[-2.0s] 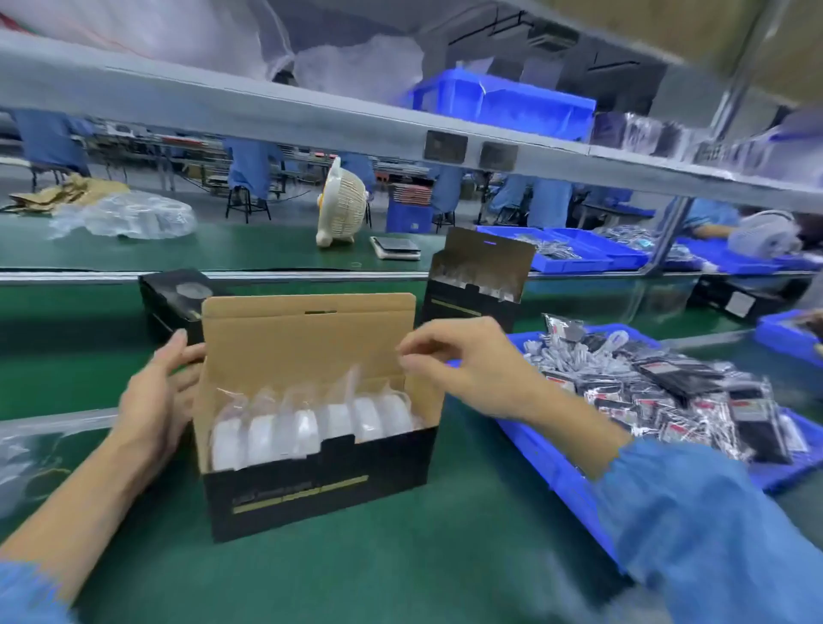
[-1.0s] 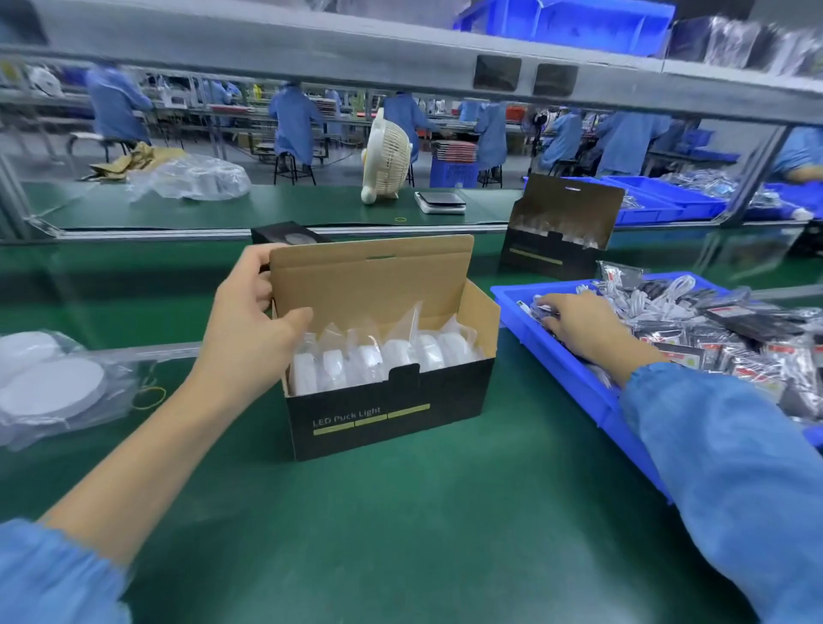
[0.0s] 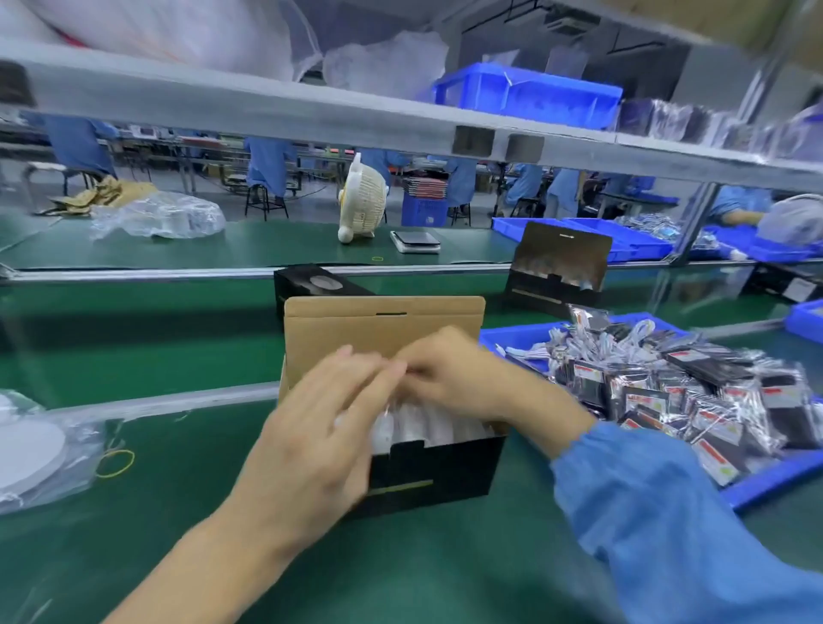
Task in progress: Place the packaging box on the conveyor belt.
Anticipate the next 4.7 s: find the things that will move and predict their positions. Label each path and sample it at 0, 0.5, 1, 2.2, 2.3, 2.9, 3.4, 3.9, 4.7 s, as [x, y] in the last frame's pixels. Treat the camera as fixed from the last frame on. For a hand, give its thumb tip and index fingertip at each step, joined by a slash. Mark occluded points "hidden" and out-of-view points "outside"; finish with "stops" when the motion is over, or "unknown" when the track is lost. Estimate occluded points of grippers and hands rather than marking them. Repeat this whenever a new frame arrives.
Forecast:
black LED puck light box: [392, 414] [391, 412] [389, 411] [419, 410] [420, 414] [383, 422] [385, 425] [386, 464] [381, 464]
dark accessory packet: hidden [579, 368] [408, 372] hidden hidden hidden hidden hidden hidden
coiled white cable: hidden hidden hidden [459, 288] [371, 371] [303, 428] [295, 453] hidden hidden
left hand: [360, 407]/[392, 360] [413, 476]/[394, 408] [413, 506]/[385, 447] [381, 546]/[381, 474] [378, 539]/[374, 477] [239, 332]/[261, 322] [309, 403]/[302, 354] [317, 444]/[324, 423] [327, 447]/[340, 423]
right hand: [390, 373]/[386, 395] [577, 373]/[589, 371] [408, 361]/[398, 352] [462, 294]/[456, 274] [355, 378]/[355, 367] [290, 450]/[308, 420] [533, 320]/[544, 281] [454, 431]/[448, 415] [441, 418]/[435, 402]

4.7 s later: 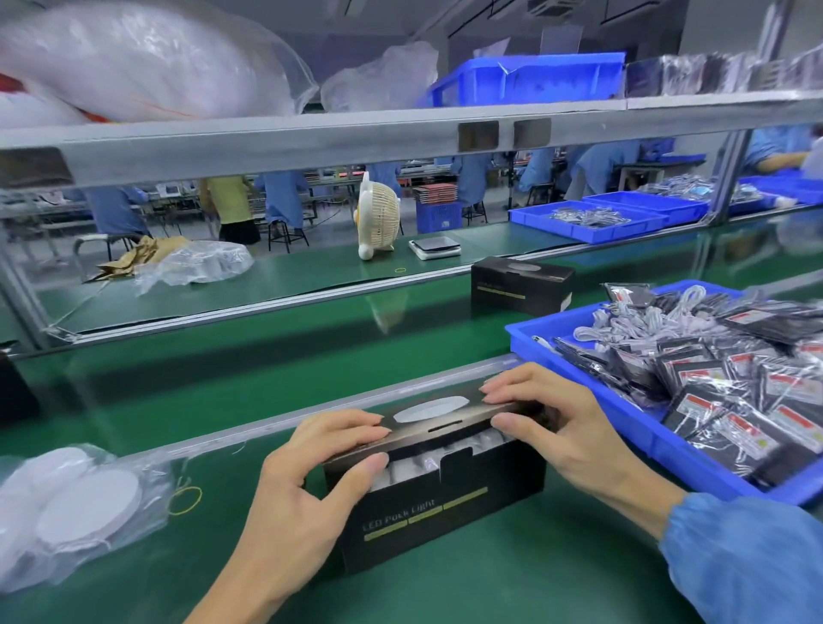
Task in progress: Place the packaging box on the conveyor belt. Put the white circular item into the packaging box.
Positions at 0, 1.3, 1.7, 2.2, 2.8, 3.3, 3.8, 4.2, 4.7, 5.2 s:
black LED puck light box: [440, 470] [417, 472] [395, 427] [508, 279] stops
black LED puck light box: [13, 389] [13, 389] [13, 389] [13, 389] [13, 389] [115, 349] [193, 340] [377, 370] [355, 415] [333, 420]
dark accessory packet: hidden hidden hidden hidden hidden hidden hidden [582, 356] [565, 244] hidden
left hand: [382, 459]/[392, 434] [390, 483]/[401, 460] [349, 463]/[369, 427] [317, 506]/[333, 493] [316, 502]/[332, 491] [172, 386]/[146, 346] [223, 369]/[227, 360] [338, 476]/[335, 446] [347, 556]/[314, 485] [386, 602]/[360, 517]
right hand: [492, 416]/[483, 401] [451, 467]/[448, 450] [421, 429]/[407, 406] [403, 427]/[393, 426] [401, 427]/[391, 427] [400, 427]/[391, 429] [589, 345]/[594, 341] [594, 352]/[547, 338] [577, 256]/[565, 227] [334, 428]/[314, 429]

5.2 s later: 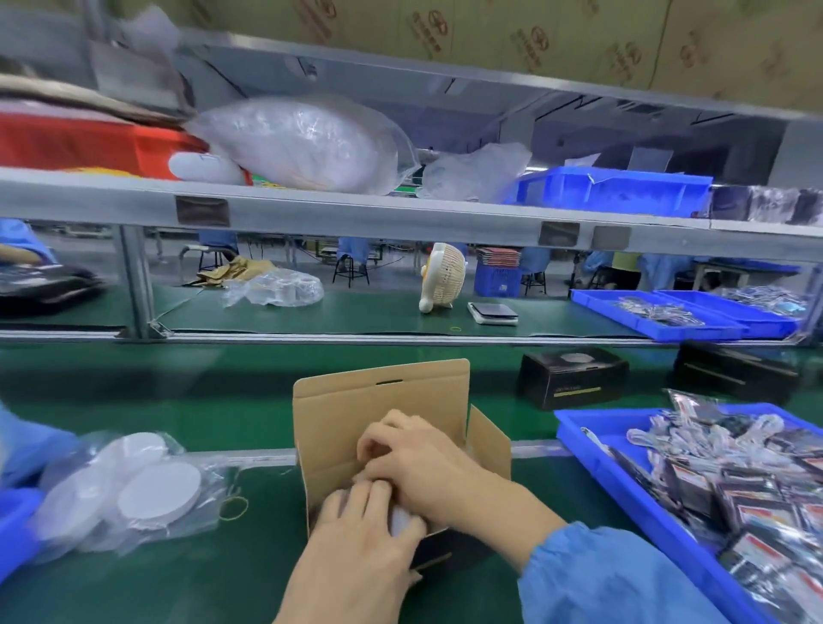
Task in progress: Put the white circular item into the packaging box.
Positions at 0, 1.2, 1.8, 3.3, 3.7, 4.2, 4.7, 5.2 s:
black LED puck light box: [399, 473] [399, 476] [394, 470] [419, 457] [419, 482] [424, 511] stops
bagged small remote control: hidden [661, 463] [417, 461] hidden hidden hidden hidden hidden
coiled white cable: hidden hidden hidden [380, 509] [341, 496] hidden hidden hidden
left hand: outside/[386, 571] [414, 546]/[413, 457] [408, 539]/[416, 462] [347, 462]/[389, 476] [337, 451]/[355, 445] [378, 493]/[362, 467] [377, 507]/[378, 480] [371, 497]/[386, 479]
right hand: [377, 475]/[359, 471] [667, 450]/[670, 437] [457, 440]/[442, 442] [330, 496]/[367, 488] [445, 405]/[438, 398] [491, 486]/[489, 467] [492, 508]/[481, 480] [474, 517]/[472, 497]

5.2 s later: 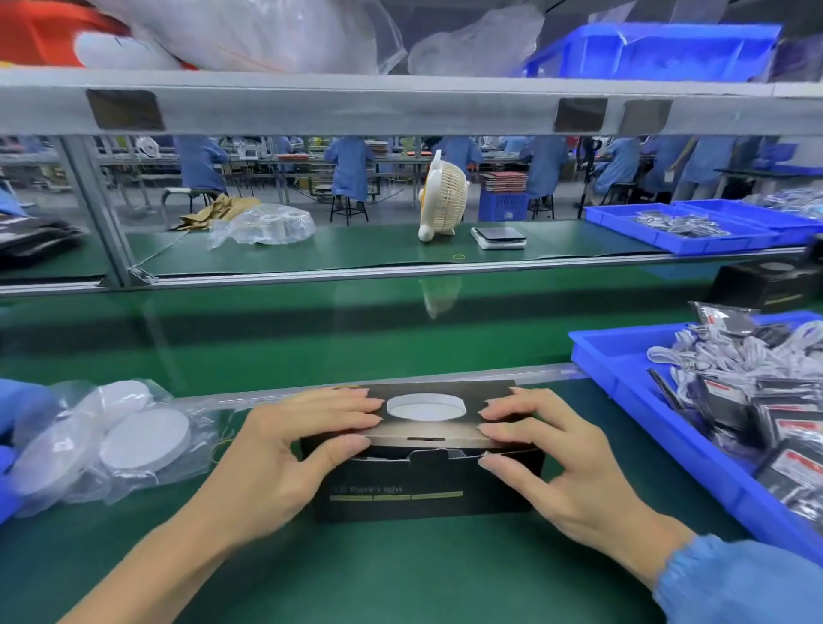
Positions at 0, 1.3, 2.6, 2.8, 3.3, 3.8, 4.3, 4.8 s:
black LED puck light box: [424, 450] [417, 443] [415, 463] [406, 462] [421, 449] [429, 450] [415, 453] [417, 456]
left hand: [365, 435]/[382, 415] [354, 439]/[378, 398] [378, 484]/[400, 422] [382, 489]/[387, 407] [376, 517]/[342, 400] [375, 509]/[352, 408] [352, 475]/[346, 457] [354, 472]/[347, 461]
right hand: [484, 450]/[481, 429] [429, 447]/[435, 425] [442, 459]/[438, 429] [407, 465]/[409, 438] [342, 482]/[332, 449] [362, 493]/[334, 460] [447, 456]/[450, 431] [439, 474]/[421, 417]

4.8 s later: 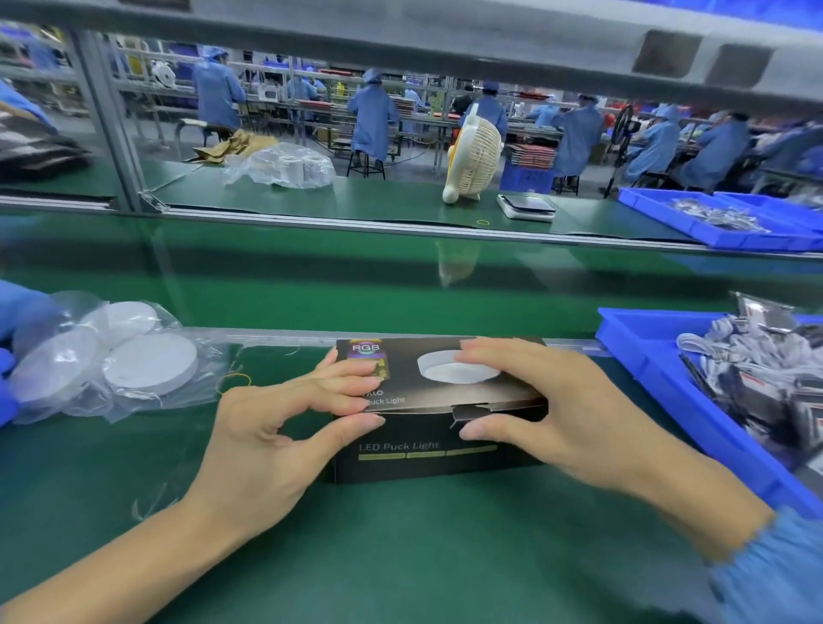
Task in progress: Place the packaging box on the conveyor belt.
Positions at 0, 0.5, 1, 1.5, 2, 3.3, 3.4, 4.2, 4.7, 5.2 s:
black LED puck light box: hidden hidden [542, 353] [597, 352] [639, 360] [555, 281] [563, 262] stops
left hand: [372, 417]/[364, 407] [372, 404]/[361, 398] [462, 407]/[468, 389] [465, 401]/[466, 337] [459, 409]/[467, 339] [424, 334]/[448, 313] [427, 359]/[464, 341] [481, 451]/[493, 470] [473, 454]/[490, 467] [472, 444]/[480, 452]
right hand: [465, 429]/[447, 370] [455, 414]/[424, 351] [491, 428]/[458, 359] [500, 426]/[484, 358] [502, 425]/[487, 359] [520, 442]/[557, 463] [518, 439]/[545, 458] [473, 480]/[498, 499] [471, 489]/[502, 513] [474, 470]/[490, 479]

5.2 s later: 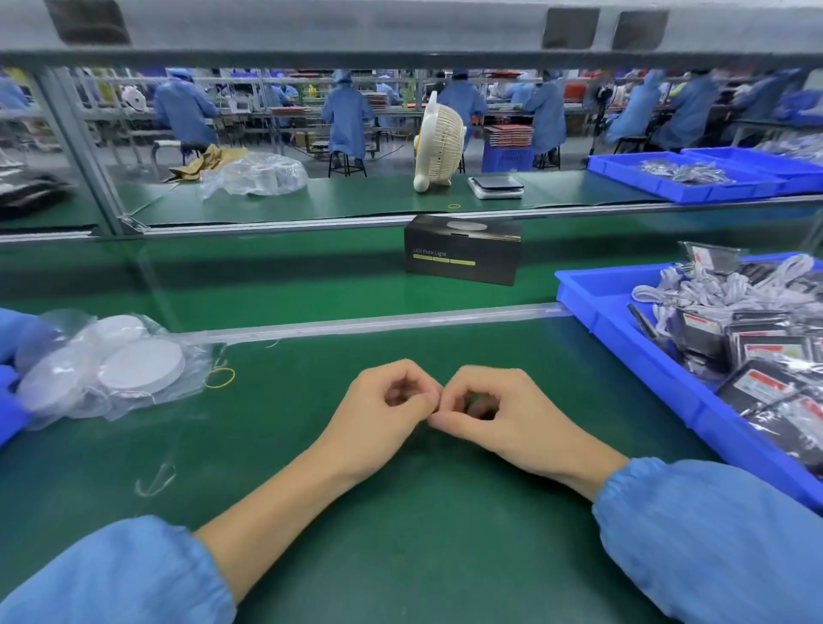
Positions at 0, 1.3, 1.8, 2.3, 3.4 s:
left hand: [432, 401]/[436, 406] [469, 452]/[431, 403] unknown
right hand: [432, 422]/[445, 427] [424, 478]/[423, 421] [439, 531]/[404, 399] [436, 524]/[428, 339] [515, 324]/[426, 333]

